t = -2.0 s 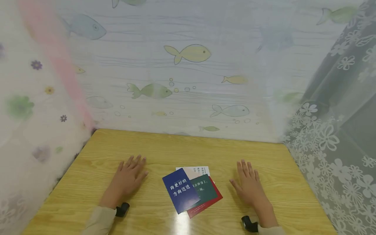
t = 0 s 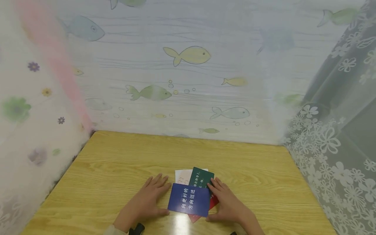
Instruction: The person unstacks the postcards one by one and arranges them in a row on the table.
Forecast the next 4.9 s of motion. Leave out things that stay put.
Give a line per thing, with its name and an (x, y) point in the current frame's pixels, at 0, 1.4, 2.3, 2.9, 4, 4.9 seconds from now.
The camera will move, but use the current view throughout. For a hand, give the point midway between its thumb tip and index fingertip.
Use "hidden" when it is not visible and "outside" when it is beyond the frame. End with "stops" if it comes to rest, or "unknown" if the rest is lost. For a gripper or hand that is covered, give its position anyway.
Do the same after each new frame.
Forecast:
blue postcard: (189, 200) (192, 196) (200, 192) (208, 192) (221, 187) (228, 180)
left hand: (169, 197) (172, 193) (180, 189) (188, 189) (202, 185) (210, 176)
right hand: (204, 200) (209, 196) (217, 192) (224, 193) (237, 190) (243, 181)

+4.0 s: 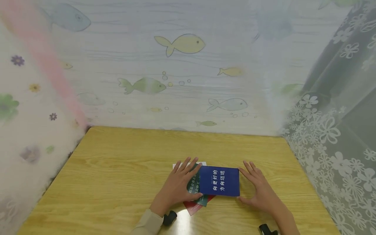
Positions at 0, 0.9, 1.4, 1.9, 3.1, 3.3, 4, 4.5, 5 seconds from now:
blue postcard: (219, 181) (226, 173) (234, 164) (239, 158) (247, 150) stops
left hand: (200, 179) (207, 170) (216, 161) unknown
right hand: (235, 183) (241, 174) (247, 167) (252, 160) (259, 152) (261, 152) (258, 154) (236, 162) (203, 178)

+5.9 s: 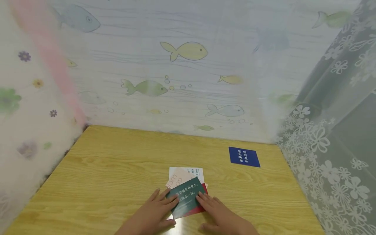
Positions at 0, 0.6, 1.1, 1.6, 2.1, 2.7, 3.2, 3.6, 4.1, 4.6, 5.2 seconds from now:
dark green postcard: (186, 197) (183, 200) (182, 201) (181, 202) (181, 203) (181, 204) (181, 205) (180, 203) (180, 200) (182, 195) (183, 195)
red postcard: (195, 210) (183, 215) stops
left hand: (177, 210) (167, 201) (165, 200) (165, 200) (165, 201) (164, 200) (164, 200) (163, 202) (163, 199) (164, 195) (166, 195)
right hand: (195, 210) (197, 204) (197, 200) (197, 203) (197, 204) (196, 205) (196, 205) (195, 203) (197, 201) (199, 196) (201, 196)

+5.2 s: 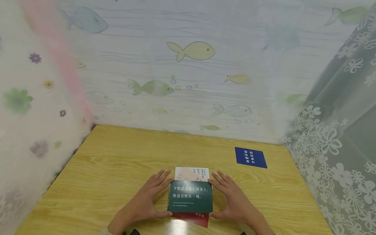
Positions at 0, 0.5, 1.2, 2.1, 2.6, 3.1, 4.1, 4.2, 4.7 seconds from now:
dark green postcard: (190, 196) (193, 194) (198, 186) (206, 173) (210, 165) (214, 158) (221, 153) stops
left hand: (172, 195) (175, 193) (179, 185) (189, 172) (194, 162) (200, 154) (206, 150) stops
right hand: (207, 197) (209, 195) (213, 187) (220, 174) (223, 166) (226, 159) (231, 154) stops

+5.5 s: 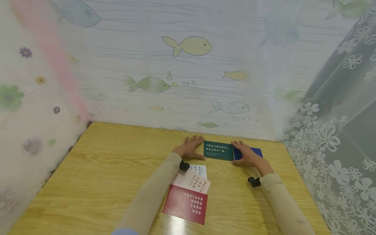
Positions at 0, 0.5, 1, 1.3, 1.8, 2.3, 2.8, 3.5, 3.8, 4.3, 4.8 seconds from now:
red postcard: (186, 204) (186, 204) (185, 203) (185, 201) (183, 202) (184, 207) (182, 203) (181, 198) (180, 196) stops
pale pink postcard: (191, 182) (191, 182) (183, 182) (182, 182) (189, 192) (201, 208) (183, 210) stops
white postcard with blue text: (197, 170) (197, 170) (191, 174) (188, 177) (182, 182) (183, 186) (186, 178) stops
left hand: (203, 147) (190, 154) (180, 177) (177, 185) (171, 205) (171, 210) (170, 202) (163, 197) (162, 196) (159, 194) (159, 194)
right hand: (229, 152) (207, 170) (190, 202) (190, 202) (191, 199) (194, 204) (197, 202) (197, 198) (197, 197) stops

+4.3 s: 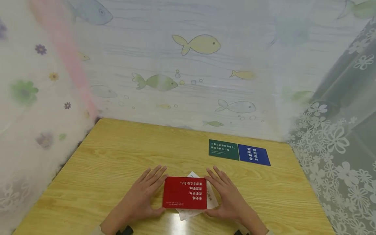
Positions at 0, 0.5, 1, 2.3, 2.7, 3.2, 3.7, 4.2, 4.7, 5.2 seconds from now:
red postcard: (185, 193) (185, 192) (186, 190) (184, 181) (182, 178) (180, 175) (181, 174) (181, 171) (180, 167) (182, 163)
left hand: (165, 191) (165, 191) (167, 188) (165, 180) (163, 178) (162, 175) (163, 173) (163, 170) (163, 167) (166, 160)

